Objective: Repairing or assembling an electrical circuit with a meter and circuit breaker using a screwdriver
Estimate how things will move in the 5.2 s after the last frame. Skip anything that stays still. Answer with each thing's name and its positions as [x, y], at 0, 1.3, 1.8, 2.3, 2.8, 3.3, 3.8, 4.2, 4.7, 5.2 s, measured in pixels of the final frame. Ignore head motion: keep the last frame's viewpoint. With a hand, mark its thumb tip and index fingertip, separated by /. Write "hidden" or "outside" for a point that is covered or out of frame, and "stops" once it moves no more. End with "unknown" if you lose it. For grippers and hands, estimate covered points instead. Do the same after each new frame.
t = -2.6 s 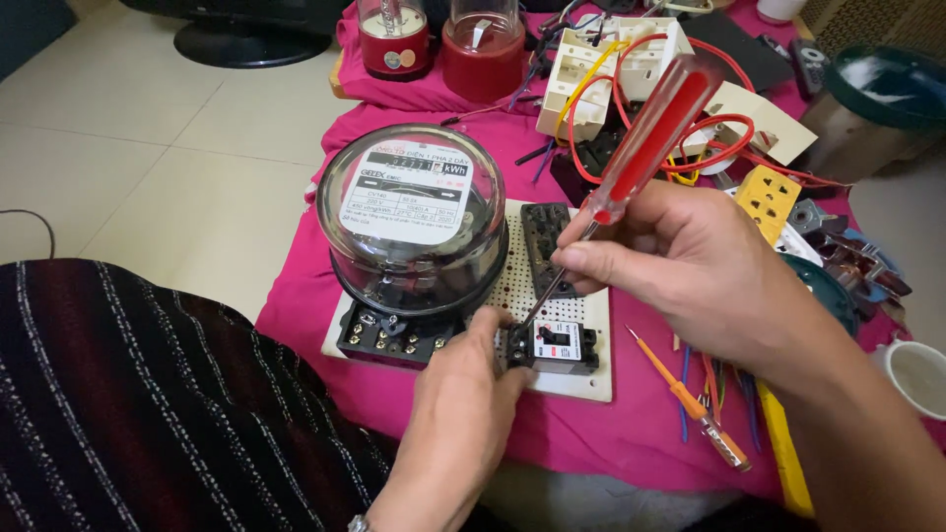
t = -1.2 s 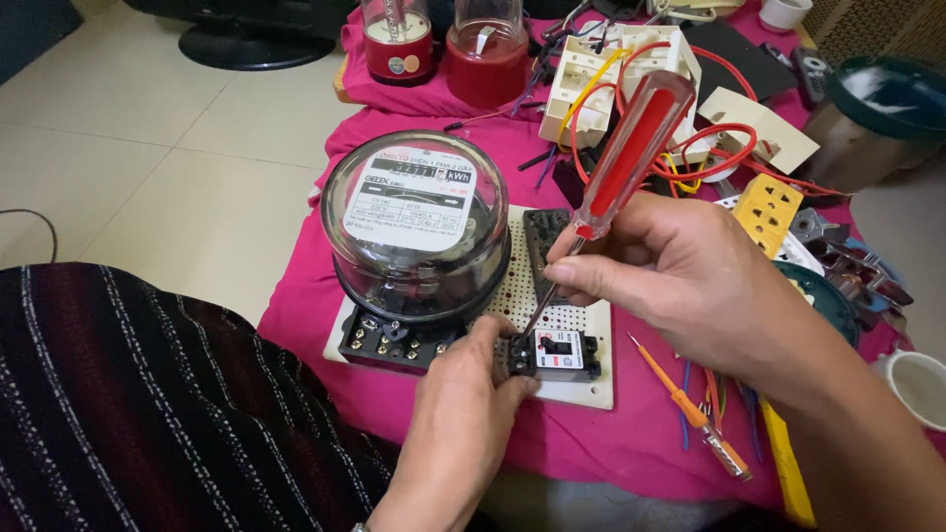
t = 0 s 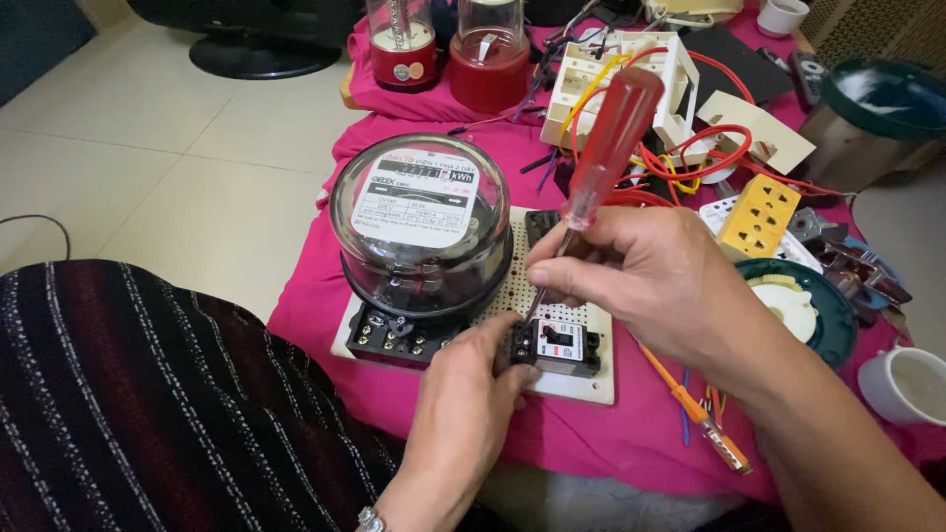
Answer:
red-handled screwdriver: [585, 199] [558, 187] [585, 199] [584, 199] [595, 192] [593, 183] [593, 190] [586, 177] [591, 181] [638, 158]
right hand: [547, 281]/[532, 266] [533, 278]/[543, 277] [543, 298]/[534, 301] [543, 299]/[540, 300] [537, 293]/[541, 291] [546, 285]/[541, 283] [537, 292]/[543, 283] [549, 294]/[529, 281] [545, 284]/[544, 284] [566, 273]/[559, 271]

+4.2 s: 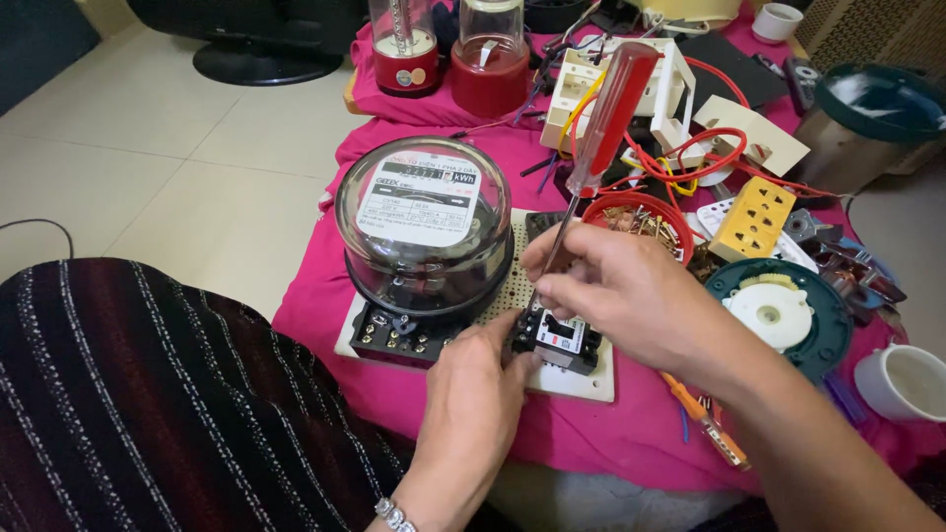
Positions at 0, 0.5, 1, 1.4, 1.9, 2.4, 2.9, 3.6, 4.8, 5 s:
red-handled screwdriver: [587, 177] [592, 181] [637, 157] [774, 160] [746, 202] [686, 216] [638, 218] [648, 220] [657, 205] [658, 207]
small black circuit breaker with white label: [559, 335] [559, 333] [560, 346] [558, 347] [560, 338] [560, 339] [578, 337] hidden hidden hidden
left hand: [528, 368]/[516, 319] [529, 366]/[519, 310] [538, 382]/[519, 335] [543, 381]/[526, 334] [534, 370]/[522, 316] [535, 372]/[520, 320] [596, 362]/[608, 292] [606, 342]/[594, 339] [596, 338]/[596, 341] [601, 340]/[601, 342]
right hand: [551, 291]/[531, 279] [547, 282]/[546, 282] [567, 271]/[560, 269] [667, 260]/[659, 259] [653, 299]/[644, 295] [621, 313]/[624, 307] [604, 319]/[616, 315] [616, 320]/[589, 242] [621, 125]/[616, 213] [607, 105]/[613, 212]

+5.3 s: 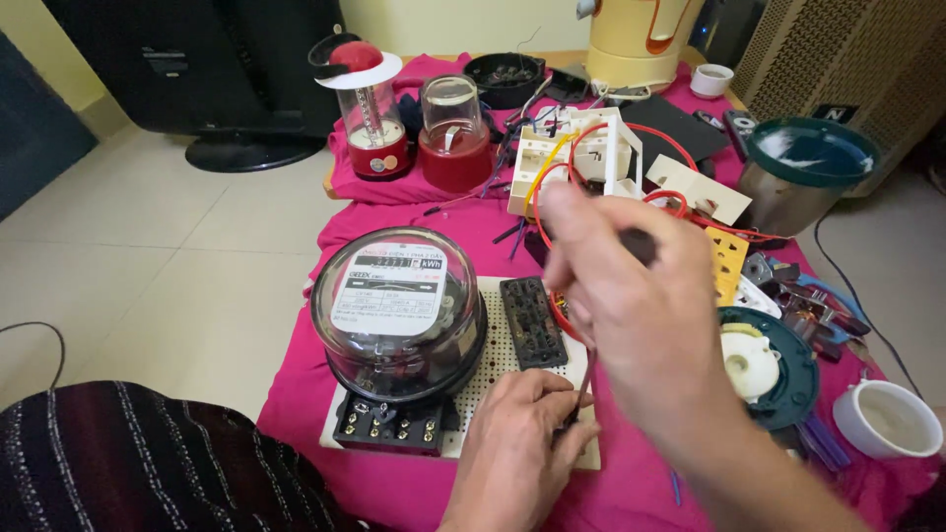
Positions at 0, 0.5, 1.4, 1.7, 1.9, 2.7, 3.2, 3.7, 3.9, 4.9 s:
red-handled screwdriver: [609, 318] [591, 318] [668, 292] [764, 298] [762, 301] [708, 330] [678, 335] [597, 414] stops
left hand: [589, 430]/[585, 408] [600, 455]/[585, 410] [571, 466]/[564, 371] [567, 462]/[553, 389] [567, 460]/[556, 392] [567, 461]/[562, 406] [526, 465]/[506, 367] [505, 456]/[500, 439] [505, 454]/[499, 417] [505, 445]/[499, 422]
right hand: [565, 200]/[555, 284] [530, 226]/[557, 318] [644, 220]/[627, 258] [775, 204]/[734, 248] [761, 219]/[724, 259] [689, 253]/[662, 294] [636, 272]/[615, 305] [549, 456]/[554, 410] stops

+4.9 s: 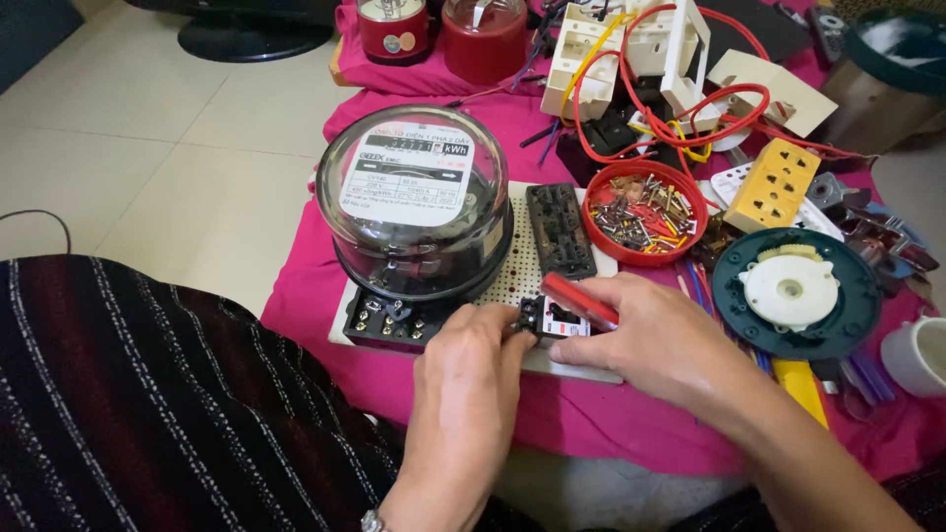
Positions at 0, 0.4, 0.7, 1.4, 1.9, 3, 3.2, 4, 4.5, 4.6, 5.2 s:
red-handled screwdriver: [618, 325] [682, 307] [659, 323] [671, 263] [690, 230] [754, 196] [774, 198] [754, 315] [670, 329] [698, 328] [710, 355]
small black circuit breaker with white label: [565, 319] [561, 321] [561, 321] [583, 326] stops
left hand: [520, 345]/[514, 323] [512, 358]/[521, 291] [506, 356]/[522, 297] [536, 306]/[559, 275] [599, 264]/[576, 259] [585, 274]/[565, 258] [601, 277]/[586, 230] [607, 268]/[585, 251] [599, 272]/[582, 265] stops
right hand: [562, 357]/[574, 315] [644, 338]/[619, 302] [619, 353]/[600, 319] [639, 284]/[633, 294] [660, 252]/[657, 253] [708, 209]/[703, 216] [762, 141]/[726, 176] [728, 358]/[713, 309] [685, 368]/[650, 344] [711, 380]/[674, 333] [717, 419]/[679, 374]

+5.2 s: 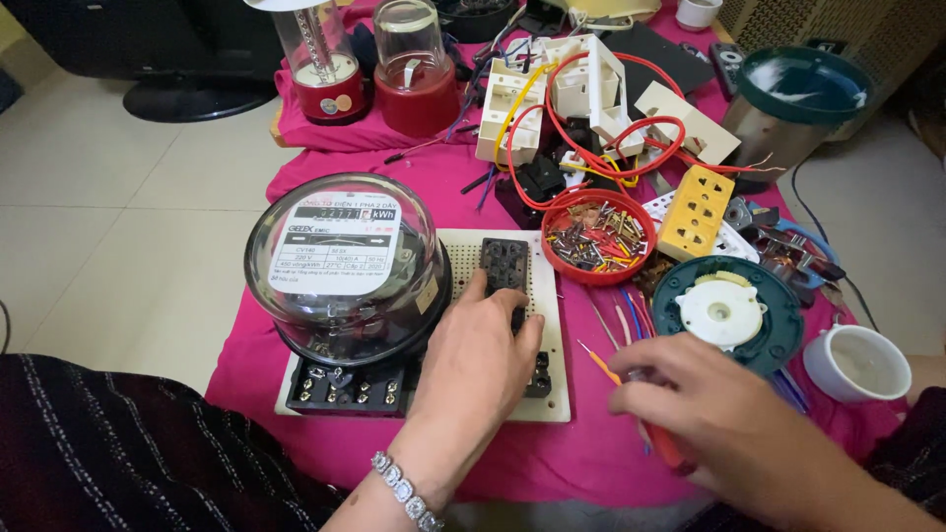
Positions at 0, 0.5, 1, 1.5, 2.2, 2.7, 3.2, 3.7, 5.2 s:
right hand: [662, 456]/[620, 415] [665, 417]/[627, 402] [605, 338]/[598, 320] [561, 305]/[565, 308] [675, 374]/[683, 383] [638, 362]/[635, 353] [616, 283]/[616, 266] [633, 254]/[628, 249] [594, 252]/[590, 249]

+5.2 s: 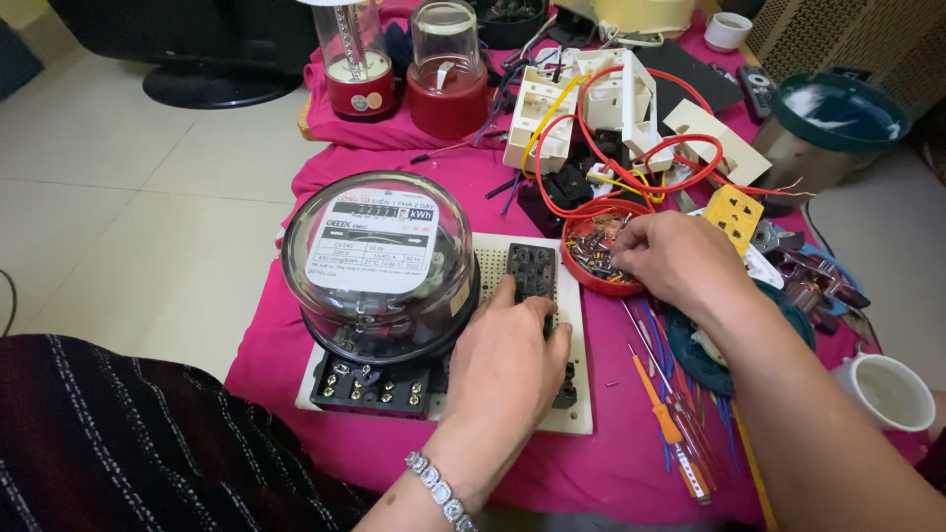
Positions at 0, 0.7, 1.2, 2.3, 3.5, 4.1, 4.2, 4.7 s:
black rectangular socket block: [531, 284] [534, 286] [534, 288] [527, 292] [533, 293] [532, 288] [530, 287] [544, 269]
right hand: [622, 263]/[617, 261] [614, 263]/[613, 265] [642, 249]/[635, 246] [640, 248]/[628, 238] [624, 249]/[605, 239] [623, 251]/[604, 238] [634, 253]/[613, 249] [674, 254]/[635, 252]

